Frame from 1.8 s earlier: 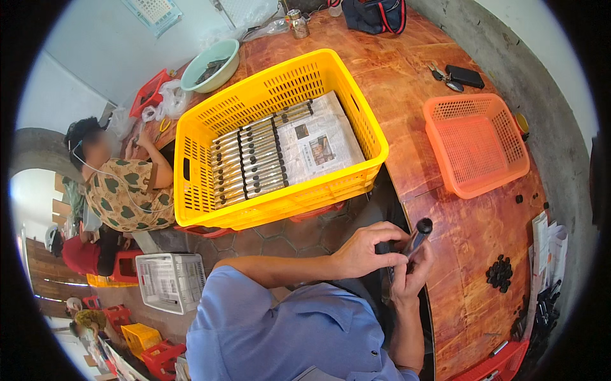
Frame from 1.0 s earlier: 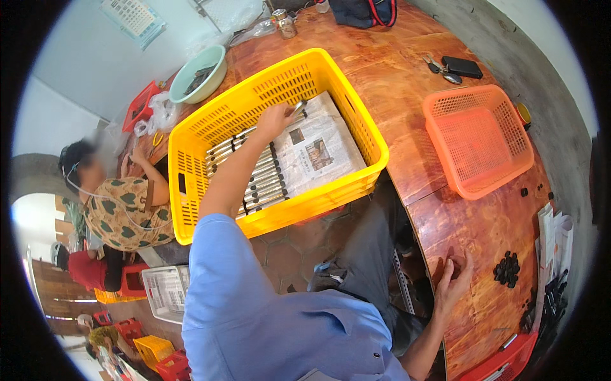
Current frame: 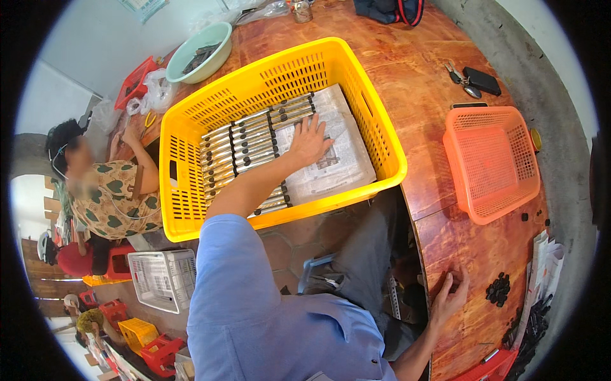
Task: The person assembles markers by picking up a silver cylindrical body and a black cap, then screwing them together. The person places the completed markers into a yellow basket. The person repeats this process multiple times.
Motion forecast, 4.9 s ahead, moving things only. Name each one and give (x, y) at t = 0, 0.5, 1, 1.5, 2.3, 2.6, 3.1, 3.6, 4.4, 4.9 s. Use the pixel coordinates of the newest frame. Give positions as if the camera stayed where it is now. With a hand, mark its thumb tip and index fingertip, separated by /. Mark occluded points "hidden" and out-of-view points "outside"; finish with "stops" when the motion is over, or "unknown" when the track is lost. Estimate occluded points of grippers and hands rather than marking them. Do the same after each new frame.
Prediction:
left hand: (330, 141)/(321, 122) (319, 137)/(309, 117) (318, 137)/(310, 117) (315, 137)/(307, 119) (287, 123)/(285, 116) (287, 124)/(283, 116) (302, 129)/(302, 115) (294, 131)/(295, 118) (446, 183)/(461, 164) (468, 282)/(479, 270)
right hand: (452, 275)/(461, 265) (452, 274)/(460, 265) (451, 274)/(461, 265) (451, 274)/(461, 266) (451, 274)/(460, 265) (451, 274)/(459, 266) (451, 274)/(458, 267) (442, 273)/(447, 267) (442, 320)/(451, 315) outside

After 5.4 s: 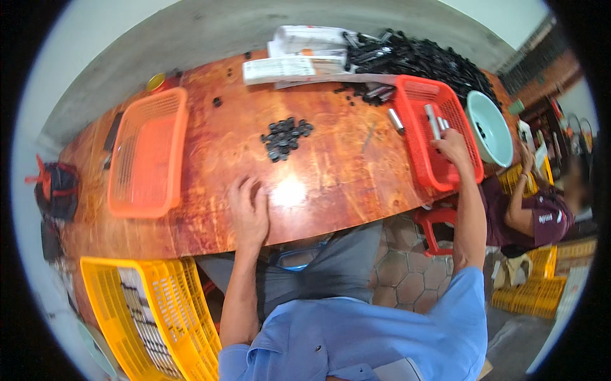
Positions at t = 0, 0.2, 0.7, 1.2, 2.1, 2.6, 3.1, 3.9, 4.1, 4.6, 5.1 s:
silver marker body with black end: (433, 125) (442, 99) (262, 192) (272, 196) (271, 198) (272, 200) (273, 200) (273, 208) (282, 223) (290, 221) (288, 203)
small black oval cap: hidden hidden hidden (302, 145) (311, 159) (313, 163) (300, 170) (281, 189) hidden hidden hidden
left hand: (261, 191)/(254, 181) (266, 193)/(260, 179) (260, 183)/(265, 177) (270, 189)/(271, 173) (269, 193)/(270, 174) (270, 194)/(276, 179) (271, 191)/(279, 177) (272, 192)/(283, 188) (280, 200)/(297, 207) (293, 205)/(305, 208) (295, 208)/(291, 188)
right hand: (432, 139)/(440, 138) (429, 133)/(432, 124) (297, 172)/(296, 157) (304, 147)/(303, 142) (313, 161)/(314, 151) (315, 166)/(316, 156) (305, 176)/(305, 166) (287, 190)/(284, 174) (288, 191)/(286, 184) (296, 193)/(292, 185) (308, 188)/(300, 174)

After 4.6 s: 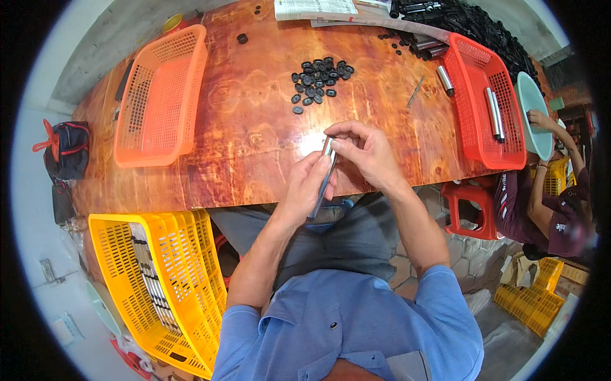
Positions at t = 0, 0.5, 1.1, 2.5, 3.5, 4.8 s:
silver marker body with black end: (322, 176) (320, 154) (317, 147) (324, 153) (316, 169) (157, 253)
left hand: (326, 157)/(339, 162) (328, 161)/(326, 138) (325, 156)/(327, 132) (327, 162)/(326, 143) (330, 164)/(322, 150) (161, 258)/(154, 260)
right hand: (331, 143)/(327, 134) (347, 139)/(338, 122) (351, 140)/(345, 130) (336, 113)/(343, 105) (371, 92)/(368, 93) (361, 96)/(366, 90)

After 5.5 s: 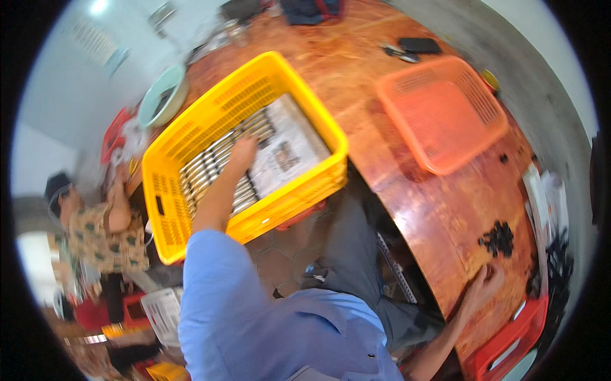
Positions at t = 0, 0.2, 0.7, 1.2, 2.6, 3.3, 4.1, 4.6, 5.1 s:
silver marker body with black end: (503, 353) (503, 353) (503, 353) (507, 338) (462, 260) (460, 268) (461, 270) (457, 273) (456, 276)
small black oval cap: hidden hidden hidden hidden (504, 255) (494, 262) (472, 266) hidden hidden
left hand: (254, 147)/(256, 139) (247, 144)/(251, 137) (268, 86)/(264, 76) outside (465, 252)/(468, 256) (464, 269)/(471, 255) (466, 264)/(474, 255) (469, 260)/(465, 274) (470, 266)/(459, 279)
right hand: (486, 267)/(491, 265) (483, 265)/(488, 261) (510, 337)/(512, 338) (499, 344)/(505, 345) (500, 258)/(508, 252) (493, 264)/(498, 261) (467, 275)/(477, 266) (479, 269)/(482, 260) (477, 267)/(478, 260)

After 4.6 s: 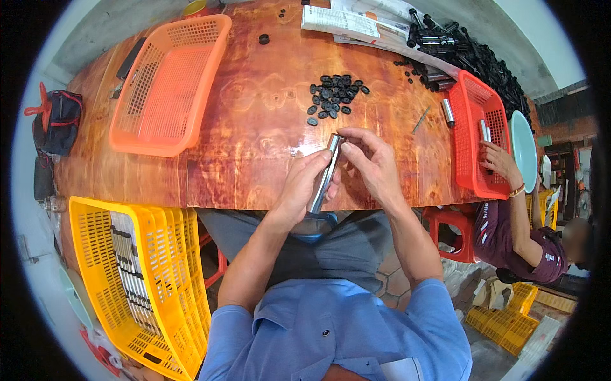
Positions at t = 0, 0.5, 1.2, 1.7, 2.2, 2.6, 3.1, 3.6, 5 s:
silver marker body with black end: (326, 174) (330, 177) (343, 161) (338, 155) (339, 158) (339, 159) (340, 160) (342, 152) (138, 250)
left hand: (324, 151)/(339, 163) (331, 154)/(338, 173) (341, 168)/(342, 146) (338, 168)/(344, 147) (343, 171)/(347, 153) (342, 172)/(346, 155) (339, 181)/(343, 160) (361, 153)/(351, 136) (144, 252)/(138, 254)
right hand: (343, 147)/(340, 134) (340, 147)/(338, 137) (364, 149)/(356, 137) (365, 158)/(361, 146) (368, 164)/(367, 153) (352, 125)/(361, 114) (351, 134)/(363, 113) (388, 115)/(383, 108) (379, 110)/(385, 104)

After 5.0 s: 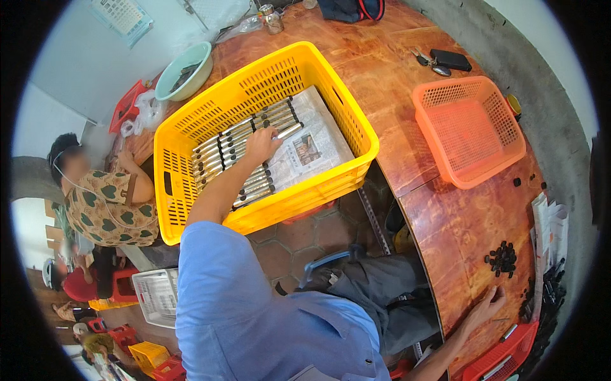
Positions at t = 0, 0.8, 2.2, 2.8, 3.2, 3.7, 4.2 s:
left hand: (281, 141)/(274, 135) (300, 117)/(284, 103) (305, 117)/(287, 104) (287, 97)/(282, 92) (279, 54)/(277, 48) (387, 250)/(424, 251) (461, 234)/(472, 213)
right hand: (496, 287)/(499, 288) (494, 289)/(500, 288) (496, 292)/(502, 293) (484, 279)/(493, 280) (484, 275)/(493, 276) (495, 305)/(501, 303) (486, 365)/(488, 362)

